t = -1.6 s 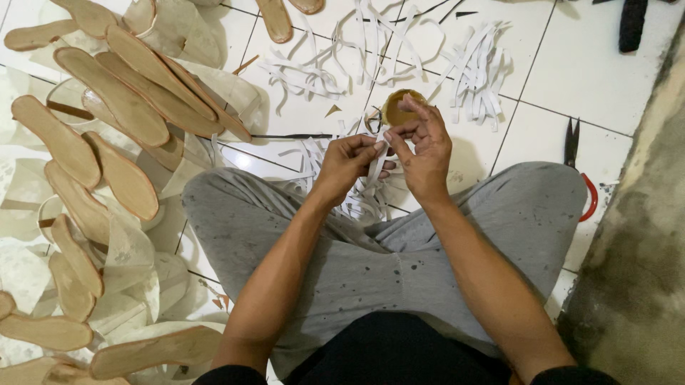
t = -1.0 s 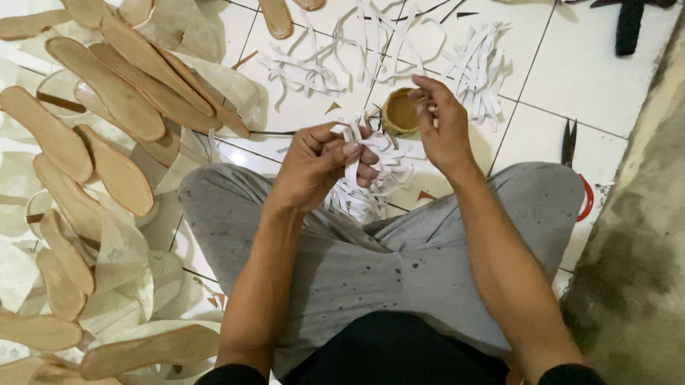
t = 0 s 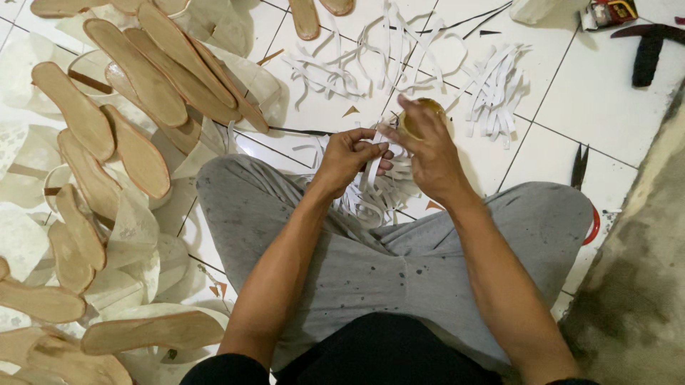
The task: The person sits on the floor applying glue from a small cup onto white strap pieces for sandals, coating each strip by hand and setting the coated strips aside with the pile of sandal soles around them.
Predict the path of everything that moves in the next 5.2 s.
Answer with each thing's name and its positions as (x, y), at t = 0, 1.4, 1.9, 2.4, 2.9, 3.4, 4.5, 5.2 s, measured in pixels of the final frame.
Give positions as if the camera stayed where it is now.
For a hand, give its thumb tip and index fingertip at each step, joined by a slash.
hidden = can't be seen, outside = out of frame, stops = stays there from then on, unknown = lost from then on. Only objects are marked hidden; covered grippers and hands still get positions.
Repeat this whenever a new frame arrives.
white strap strip: hidden (403, 129) (402, 136) (390, 147) (394, 145) (384, 147) (376, 138) (376, 130)
left hand: (382, 146)/(386, 138) (328, 104)/(283, 85) (388, 142)/(397, 127) (388, 145)/(391, 145) (400, 153)/(402, 146) (385, 145)/(390, 139) (380, 139)/(386, 132) (377, 134)/(352, 94)
right hand: (422, 150)/(382, 124) (408, 133)/(430, 94) (401, 143)/(430, 101) (405, 137)/(435, 98) (400, 140)/(426, 100) (426, 133)/(423, 100) (429, 148)/(388, 117) (380, 151)/(418, 94)

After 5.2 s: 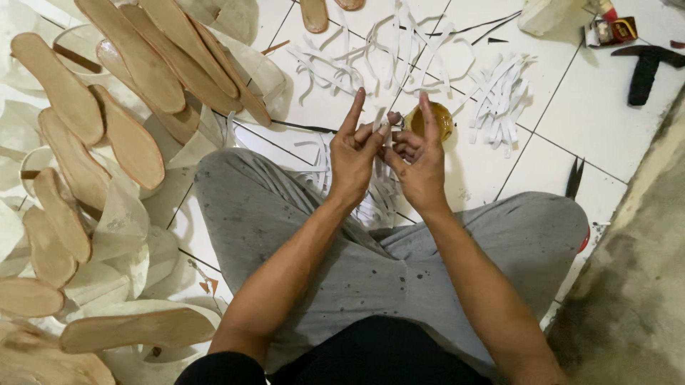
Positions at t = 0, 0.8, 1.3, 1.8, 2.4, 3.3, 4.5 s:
white strap strip: (382, 130) (358, 69) stops
white strap strip: hidden hidden hidden (392, 142) (392, 152) (395, 150) (398, 166)
left hand: (383, 134)/(360, 91) (332, 111)/(305, 83) (329, 109)/(324, 83) (396, 150)/(387, 128) (392, 141)/(398, 140) (389, 140)/(392, 146) (400, 153)/(408, 156)
right hand: (384, 152)/(426, 96) (395, 129)/(403, 92) (378, 181)/(379, 140) (395, 162)/(421, 116) (404, 154)/(443, 113) (405, 151)/(431, 117) (408, 149)/(443, 113)

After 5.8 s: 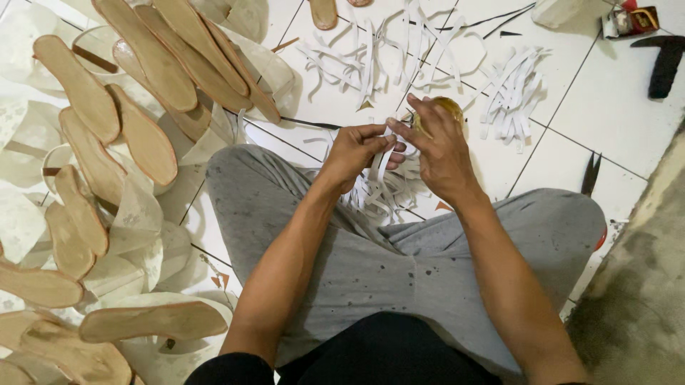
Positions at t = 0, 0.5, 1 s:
white strap strip: (385, 156) (388, 146) (376, 130)
left hand: (391, 137)/(399, 134) (388, 133)/(383, 113) (337, 100)/(320, 91)
right hand: (428, 143)/(393, 116) (424, 136)/(441, 88) (408, 136)/(435, 95)

